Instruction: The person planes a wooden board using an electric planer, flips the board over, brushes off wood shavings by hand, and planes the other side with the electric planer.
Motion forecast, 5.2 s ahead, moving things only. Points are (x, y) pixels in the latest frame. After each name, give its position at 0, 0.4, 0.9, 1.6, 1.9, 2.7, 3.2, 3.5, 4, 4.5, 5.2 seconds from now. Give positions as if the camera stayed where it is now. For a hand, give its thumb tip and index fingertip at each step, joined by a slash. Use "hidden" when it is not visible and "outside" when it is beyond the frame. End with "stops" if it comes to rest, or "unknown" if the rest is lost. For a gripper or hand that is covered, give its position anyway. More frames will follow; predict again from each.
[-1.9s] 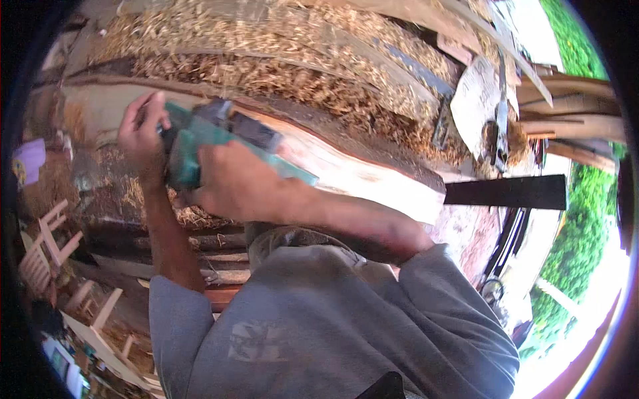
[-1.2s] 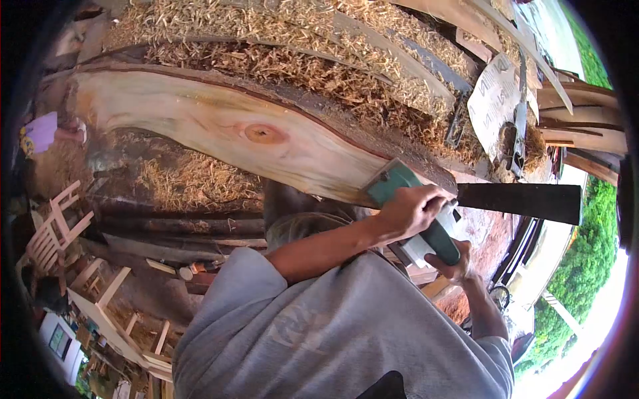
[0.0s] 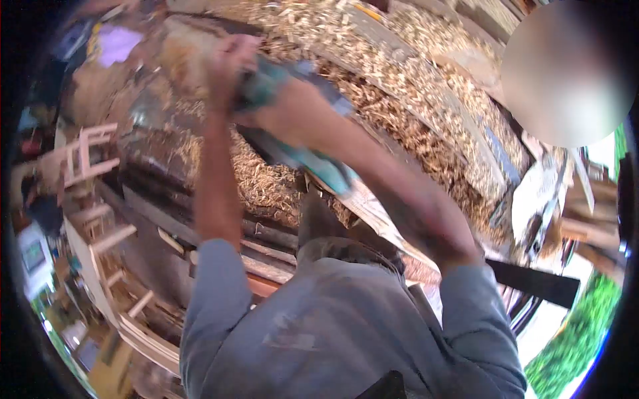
green electric planer: (290, 115) (446, 266) (328, 167) (196, 72) (370, 228) (382, 228) (197, 111) (211, 100) (456, 277) (432, 247) (464, 283)
left hand: (249, 40)/(253, 41) (468, 250)/(467, 242) (288, 111)/(272, 100) (180, 204)/(177, 199) (341, 193)/(318, 171) (371, 191)/(362, 163) (206, 216)/(192, 214) (204, 222)/(193, 219) (459, 274)/(468, 262) (412, 215)/(420, 202) (471, 281)/(482, 276)
right hand: (242, 116)/(255, 106) (444, 302)/(451, 297) (322, 192)/(327, 175) (164, 52)/(186, 50) (364, 232)/(373, 218) (377, 264)/(387, 238) (164, 95)/(185, 89) (179, 88)/(189, 82) (451, 307)/(456, 291) (421, 278)/(427, 262) (461, 318)/(465, 310)

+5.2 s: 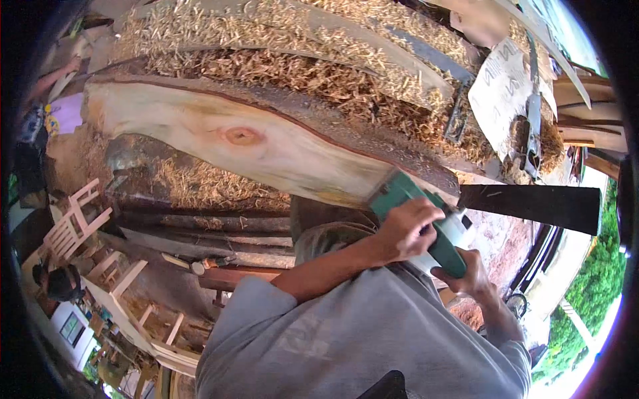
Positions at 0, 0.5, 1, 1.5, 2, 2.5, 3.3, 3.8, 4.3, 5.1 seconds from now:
green electric planer: (423, 225) (300, 167) (260, 161) (411, 224) (194, 144) (112, 126) (395, 238) (377, 230) (307, 206) (313, 200)
left hand: (430, 222)/(440, 212) (265, 140)/(267, 122) (203, 126)/(201, 123) (419, 215)/(429, 206) (181, 95)/(175, 78) (138, 214)/(132, 212) (374, 195)/(363, 168) (382, 269)/(364, 245) (338, 234)/(286, 196) (315, 208)/(282, 184)
right hand: (434, 273)/(442, 260) (284, 224)/(310, 206) (218, 204)/(240, 188) (414, 268)/(421, 259) (170, 169)/(186, 150) (84, 131)/(98, 121) (387, 261)/(404, 225) (349, 254)/(370, 214) (249, 215)/(259, 180) (419, 184)/(430, 139)

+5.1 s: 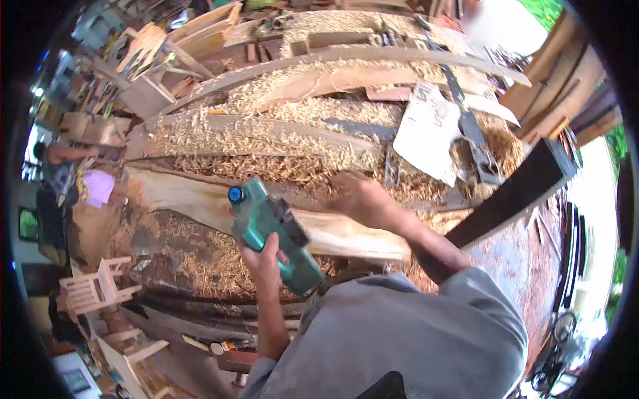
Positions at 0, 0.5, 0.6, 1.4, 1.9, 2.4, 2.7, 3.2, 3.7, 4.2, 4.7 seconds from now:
green electric planer: (272, 231) (256, 358) (282, 376) (315, 353) (307, 336) (303, 333) (294, 332) (272, 314) (280, 309) (292, 335) (304, 343)
long thin wooden strip: (364, 53) (364, 53) (364, 53) (290, 62) (292, 55) (303, 27) (319, 32) (361, 159) (329, 146) (305, 133) (267, 122)
left hand: (271, 233)/(254, 224) (253, 364)/(243, 363) (272, 377)/(264, 378) (303, 356)/(298, 355) (295, 336)/(292, 335) (297, 331)/(293, 330) (287, 328)/(287, 328) (269, 305)/(271, 308) (277, 308)/(275, 308) (294, 333)/(289, 333) (305, 343)/(301, 341)
right hand: (328, 205)/(333, 178) (374, 71)/(366, 63) (379, 54)/(369, 41) (383, 52)/(373, 43) (376, 42)/(366, 32) (334, 18)/(338, 2) (427, 15)/(443, 4) (487, 234)/(500, 230) (439, 221)/(447, 214) (414, 200)/(411, 186) (316, 138)/(328, 131)

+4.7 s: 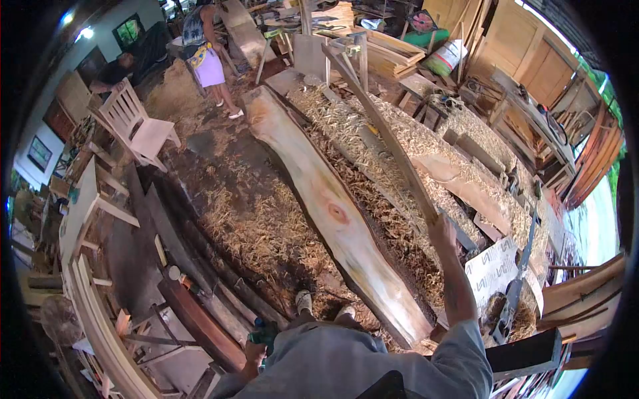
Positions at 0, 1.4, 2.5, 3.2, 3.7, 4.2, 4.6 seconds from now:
green electric planer: (263, 341) (269, 348) (266, 348) (275, 353) (302, 371) (320, 381) (313, 380)
long thin wooden strip: (409, 175) (341, 196) (340, 181) (386, 232) (388, 236) (383, 222) (382, 231)
left hand: (264, 342)/(262, 338) (267, 343)/(264, 341) (263, 343)/(253, 340) (274, 346)/(267, 340) (300, 370)/(295, 367) (317, 375)/(311, 374) (309, 378)/(302, 378)
right hand: (430, 216)/(438, 219) (378, 259)/(388, 247) (375, 270)/(395, 258) (413, 306)/(425, 299) (421, 310)/(433, 300) (430, 330)/(444, 320) (430, 330)/(443, 316)

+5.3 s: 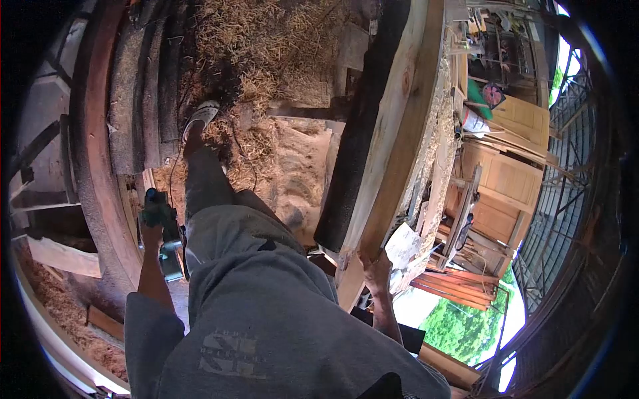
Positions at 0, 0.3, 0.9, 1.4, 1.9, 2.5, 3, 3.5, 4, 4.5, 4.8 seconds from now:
green electric planer: (162, 229) (163, 223) (161, 217) (163, 223) (163, 217) (160, 217) (158, 219) (154, 208) (147, 175) (161, 109) (171, 80)
long thin wooden strip: (407, 140) (411, 132) (412, 137) (405, 140) (402, 150) (412, 138) (410, 142) (404, 150) (400, 136) (434, 152) (470, 171)
left hand: (160, 223)/(153, 216) (160, 217)/(151, 209) (160, 214)/(150, 207) (164, 217)/(155, 210) (165, 208)/(155, 202) (160, 213)/(149, 202) (159, 216)/(150, 204) (157, 200)/(152, 189) (153, 178)/(150, 175) (167, 117)/(166, 110) (177, 77)/(179, 64)
right hand: (358, 249)/(371, 245) (358, 250)/(371, 245) (359, 251)/(372, 246) (358, 250)/(370, 247) (357, 249)/(369, 247) (356, 254)/(367, 252) (356, 254)/(365, 251) (380, 240)/(375, 245) (384, 218)/(384, 221) (428, 245)/(428, 248) (475, 251)/(474, 254)

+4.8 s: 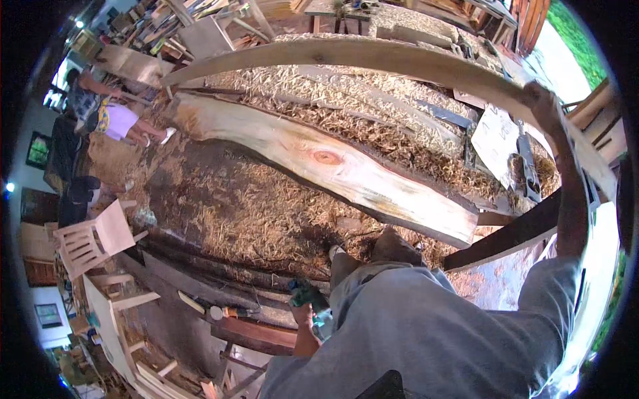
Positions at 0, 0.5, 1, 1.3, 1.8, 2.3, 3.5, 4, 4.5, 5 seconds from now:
green electric planer: (312, 304) (313, 291) (320, 303) (317, 296) (309, 298) (333, 304) (306, 320) (309, 322) stops
long thin wooden strip: (419, 62) (393, 52) (373, 74) (408, 74) stops
wide live-edge wooden board with a knot: (329, 162) (329, 162) (329, 162) (329, 162) (331, 172) (325, 176) (314, 136) stops
left hand: (311, 301)/(301, 297) (310, 294)/(301, 292) (321, 309)/(321, 312) (320, 303)/(318, 304) (307, 299)/(301, 293) (328, 306)/(326, 308) (312, 313)/(295, 310) (314, 325)/(301, 330) (315, 336)/(308, 345) (343, 292)/(335, 295)
right hand: (522, 90)/(525, 89) (493, 66)/(495, 69) (471, 97)/(472, 86) (489, 167)/(496, 157) (477, 217)/(463, 212) (468, 228)/(457, 222) (457, 251)/(456, 254) (421, 266)/(429, 261) (411, 267)/(422, 263) (414, 284)/(418, 269)

